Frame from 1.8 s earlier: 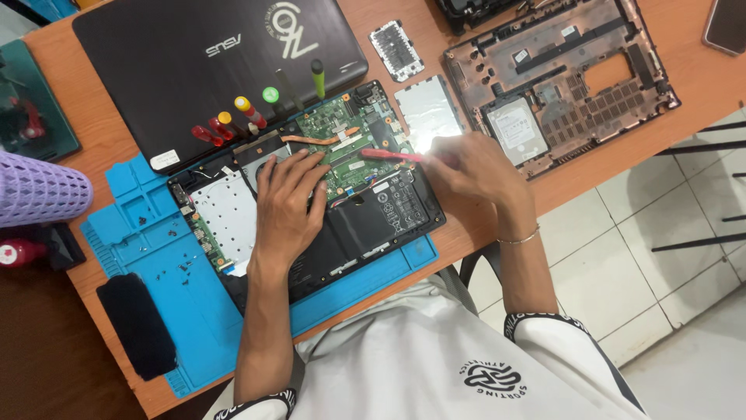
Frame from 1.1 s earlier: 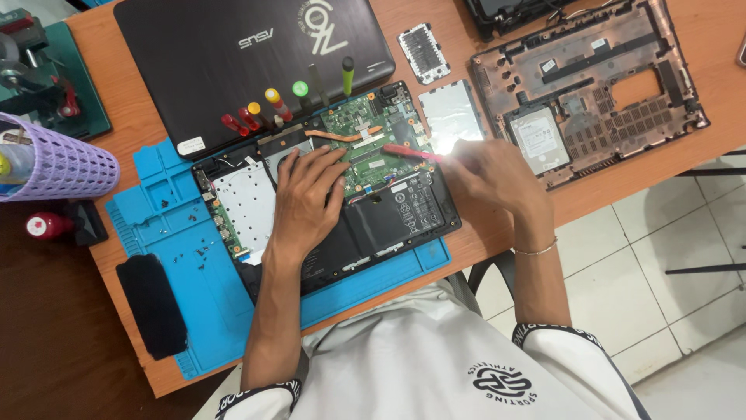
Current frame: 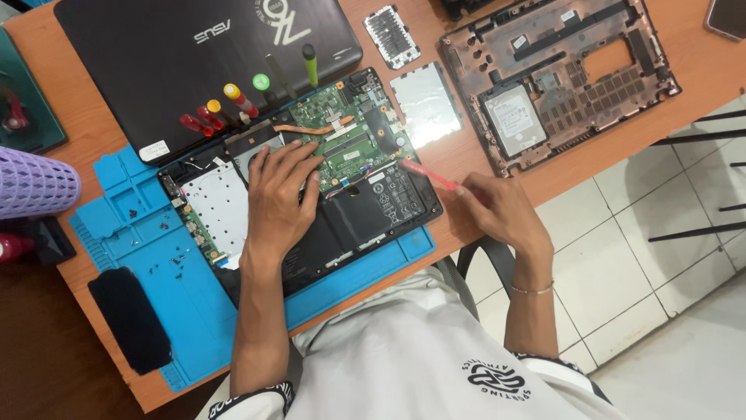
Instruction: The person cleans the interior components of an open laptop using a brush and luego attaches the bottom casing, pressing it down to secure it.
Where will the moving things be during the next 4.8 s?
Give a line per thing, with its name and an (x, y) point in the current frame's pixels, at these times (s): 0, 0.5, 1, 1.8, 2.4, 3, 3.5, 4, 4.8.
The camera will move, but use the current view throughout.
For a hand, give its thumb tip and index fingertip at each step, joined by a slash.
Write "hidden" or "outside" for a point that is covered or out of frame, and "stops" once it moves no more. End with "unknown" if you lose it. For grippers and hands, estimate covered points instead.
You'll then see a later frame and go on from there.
red toothbrush: (443, 182) (453, 210) (466, 216) (474, 226) (470, 201) (477, 213) (480, 220) (488, 230) (449, 235)
left hand: (316, 176)/(320, 161) (316, 177)/(320, 163) (341, 194)/(346, 171) (374, 215)/(379, 187) (373, 214)/(378, 186) (372, 211)/(377, 184) (372, 210)/(377, 183) (372, 211)/(377, 183) (358, 212)/(361, 190)
right hand: (461, 191)/(465, 197) (469, 217)/(474, 226) (481, 221)/(484, 227) (493, 232)/(494, 234) (487, 209)/(491, 211) (495, 222)/(498, 226) (497, 229)/(495, 230) (500, 234)/(499, 235) (464, 239)/(464, 229)

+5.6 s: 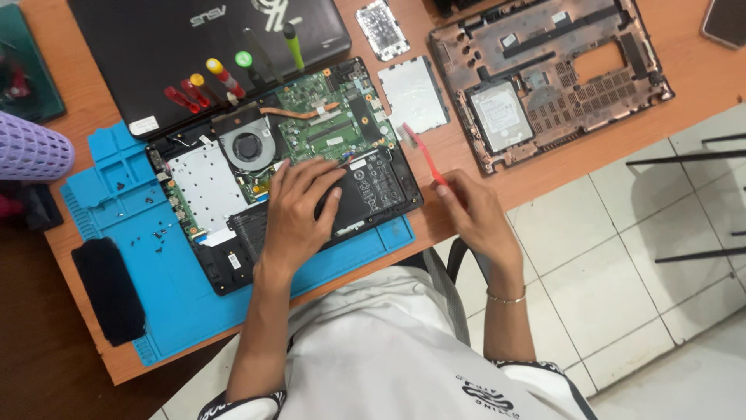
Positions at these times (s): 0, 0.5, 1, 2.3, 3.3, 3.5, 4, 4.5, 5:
red toothbrush: (429, 161) (332, 158) (196, 198) outside outside outside outside stops
left hand: (337, 191)/(341, 174) (277, 185)/(269, 166) (147, 214)/(135, 203) outside outside outside outside outside (153, 147)/(164, 142)
right hand: (439, 187)/(437, 188) (351, 175)/(344, 167) (220, 214)/(216, 206) outside outside outside outside outside (237, 113)/(230, 100)

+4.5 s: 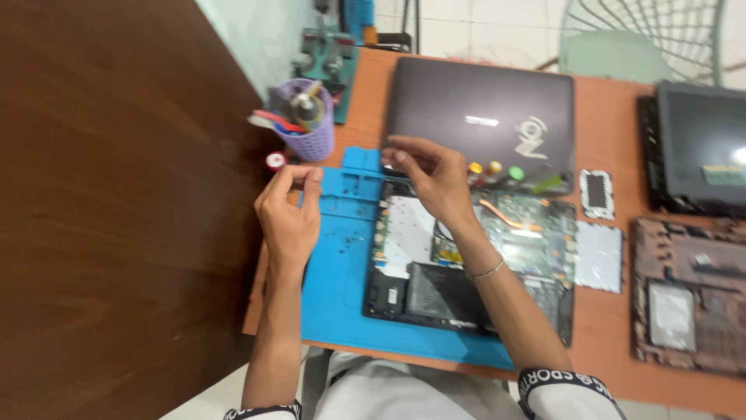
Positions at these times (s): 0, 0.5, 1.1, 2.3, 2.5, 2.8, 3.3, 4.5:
laptop bottom casing, black with copper lining: (705, 297) (705, 297) (705, 297) (660, 287) (675, 286) (666, 281) (605, 235) (485, 174)
left hand: (317, 167)/(313, 168) (489, 196)/(493, 196) (640, 280)/(643, 268) (657, 306)/(646, 268) (667, 305)/(663, 276) (657, 291)/(646, 253) (576, 258)/(571, 217) (408, 198)/(399, 197)
right hand: (391, 148)/(384, 131) (577, 213)/(570, 200) outside outside outside outside outside (652, 220)/(656, 212)

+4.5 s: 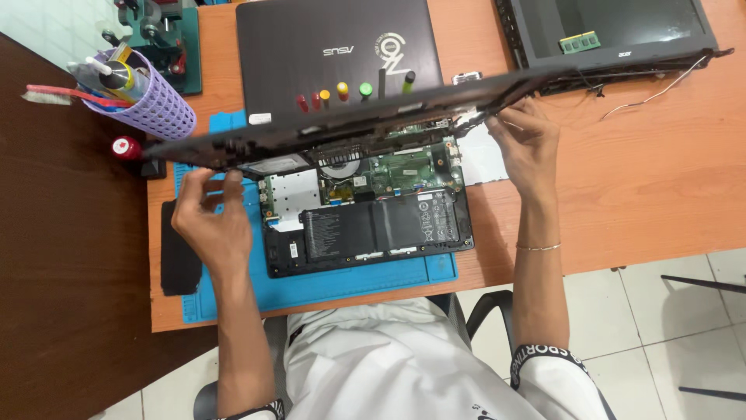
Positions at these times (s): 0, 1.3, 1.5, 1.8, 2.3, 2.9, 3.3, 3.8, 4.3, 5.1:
laptop bottom casing, black with copper lining: (356, 123) (369, 191) (371, 198) (372, 203) (374, 205) (370, 204) (371, 207) (369, 206) stops
left hand: (238, 171)/(229, 173) (258, 206)/(240, 181) (255, 210)/(243, 190) (261, 216)/(254, 195) (266, 225)/(255, 200) (261, 214)/(253, 194) (260, 216)/(252, 196) (259, 221)/(250, 202) (261, 213)/(254, 196) (277, 213)/(256, 192)
right hand: (486, 121)/(486, 112) (475, 157)/(478, 130) (475, 164)/(476, 138) (475, 171)/(473, 150) (477, 171)/(475, 153) (472, 172)/(471, 153) (473, 172)/(471, 154) (468, 176)/(467, 155) stops

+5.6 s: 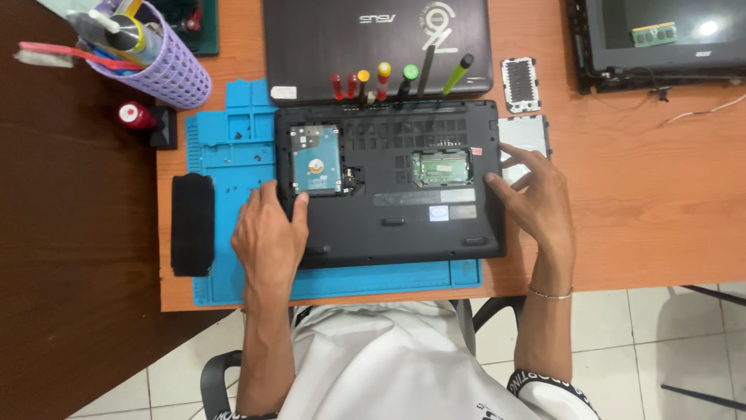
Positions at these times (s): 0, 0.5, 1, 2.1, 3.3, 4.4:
left hand: (303, 195)/(272, 184) (295, 177)/(276, 180) (282, 114)/(276, 116) (288, 107)/(284, 120) (334, 102)/(328, 119) (349, 111)/(329, 131)
right hand: (488, 179)/(500, 143) (493, 145)/(508, 138) (485, 99)/(489, 110) (498, 98)/(492, 108) (482, 105)/(478, 110) (478, 114)/(474, 116)

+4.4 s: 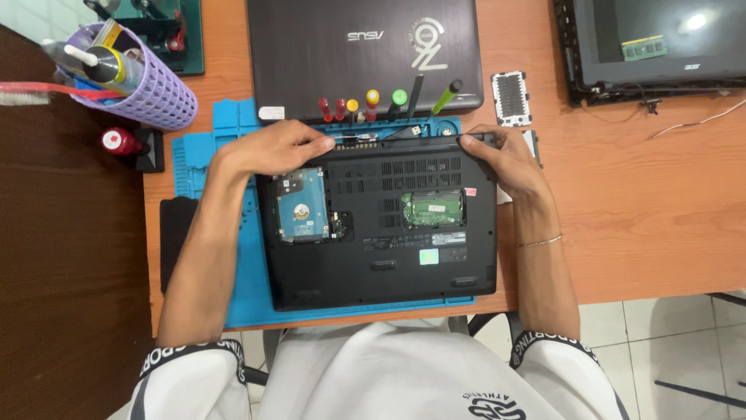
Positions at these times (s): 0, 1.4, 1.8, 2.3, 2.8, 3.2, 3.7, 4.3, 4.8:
left hand: (331, 142)/(313, 160) (406, 142)/(383, 161) (437, 140)/(406, 160) (454, 137)/(419, 160) (490, 134)/(448, 155) (492, 131)/(454, 148) (493, 137)/(462, 153) (491, 145)/(461, 144) (495, 154)/(469, 135)
right hand: (464, 141)/(460, 141) (465, 150)/(459, 150) (469, 150)/(460, 152) (483, 174)/(466, 169) (482, 172)/(465, 168) (483, 184)/(466, 177) (478, 205)/(465, 193) (474, 222)/(463, 209) (477, 229)/(467, 213)

